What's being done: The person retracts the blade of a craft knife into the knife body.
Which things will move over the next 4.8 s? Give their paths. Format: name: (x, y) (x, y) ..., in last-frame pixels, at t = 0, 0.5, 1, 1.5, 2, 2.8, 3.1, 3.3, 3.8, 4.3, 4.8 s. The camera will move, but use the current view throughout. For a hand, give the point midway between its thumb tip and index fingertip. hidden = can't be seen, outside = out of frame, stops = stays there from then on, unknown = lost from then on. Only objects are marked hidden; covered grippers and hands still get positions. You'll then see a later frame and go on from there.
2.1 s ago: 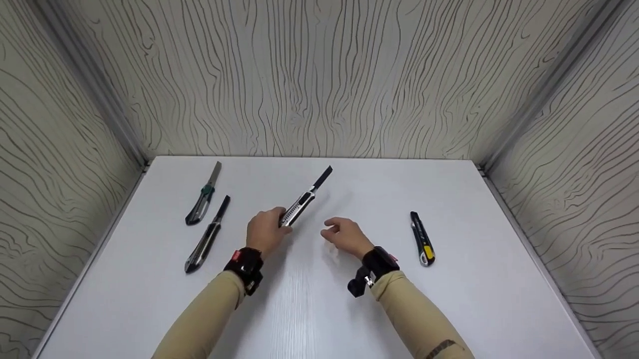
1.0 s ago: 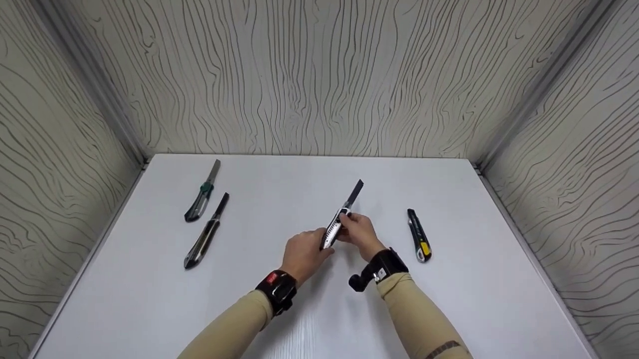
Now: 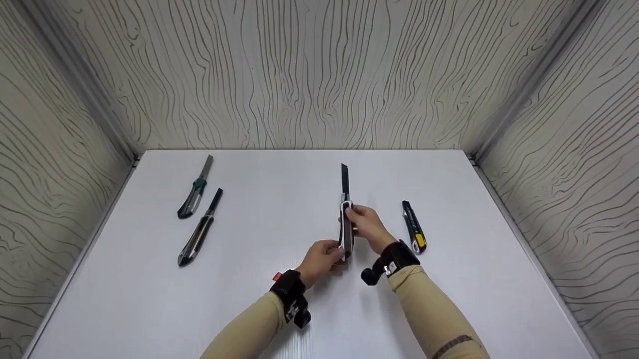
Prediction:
right hand: (352, 219) (347, 221) (344, 221) (343, 223) (342, 223) stops

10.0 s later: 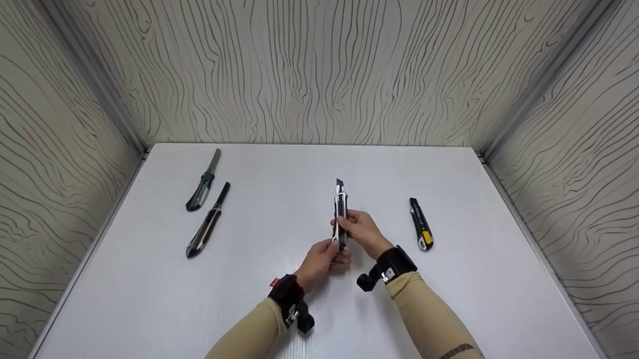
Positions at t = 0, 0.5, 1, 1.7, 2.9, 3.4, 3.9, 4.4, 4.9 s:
silver and black craft knife: (341, 219) (339, 220) (341, 220) (340, 220) (337, 220) (336, 220) (340, 220) (363, 221) (382, 225)
left hand: (349, 254) (350, 255) (350, 256) (349, 255) (347, 255) (346, 255) (354, 258) (374, 261) (391, 266)
right hand: (344, 227) (343, 225) (343, 227) (343, 228) (341, 232) (341, 233) (346, 232) (370, 234) (390, 239)

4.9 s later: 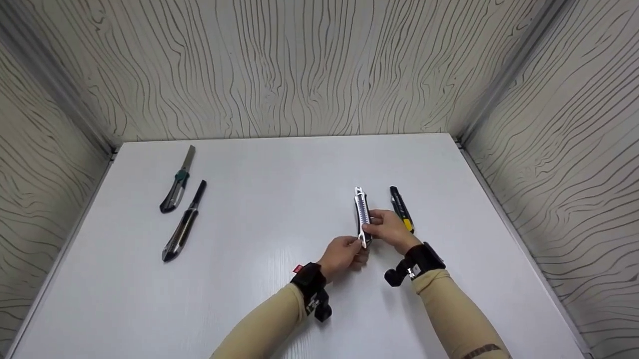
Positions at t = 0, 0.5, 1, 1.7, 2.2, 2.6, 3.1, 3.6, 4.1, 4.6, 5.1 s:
silver and black craft knife: (362, 216) (370, 218) (374, 218) stops
left hand: (373, 256) (349, 250) (340, 252) (335, 252) (315, 240) (263, 228) (188, 228) (177, 239) (192, 250) (189, 253) (194, 249)
right hand: (372, 229) (380, 228) (383, 227) (387, 229) (381, 219) (339, 226) (289, 239) (269, 244) (269, 241) (273, 240) (278, 237)

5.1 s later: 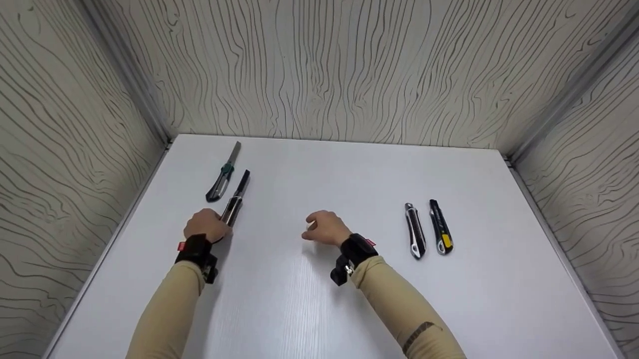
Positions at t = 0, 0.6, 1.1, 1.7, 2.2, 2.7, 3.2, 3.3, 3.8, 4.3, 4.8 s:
silver and black craft knife: (230, 213) (270, 210) (321, 214) (344, 221) (352, 225) (360, 227) stops
left hand: (232, 239) (274, 233) (324, 236) (350, 243) (357, 259) (370, 265) stops
right hand: (313, 237) (326, 230) (343, 218) (354, 215) (359, 214) (364, 213) (359, 214) stops

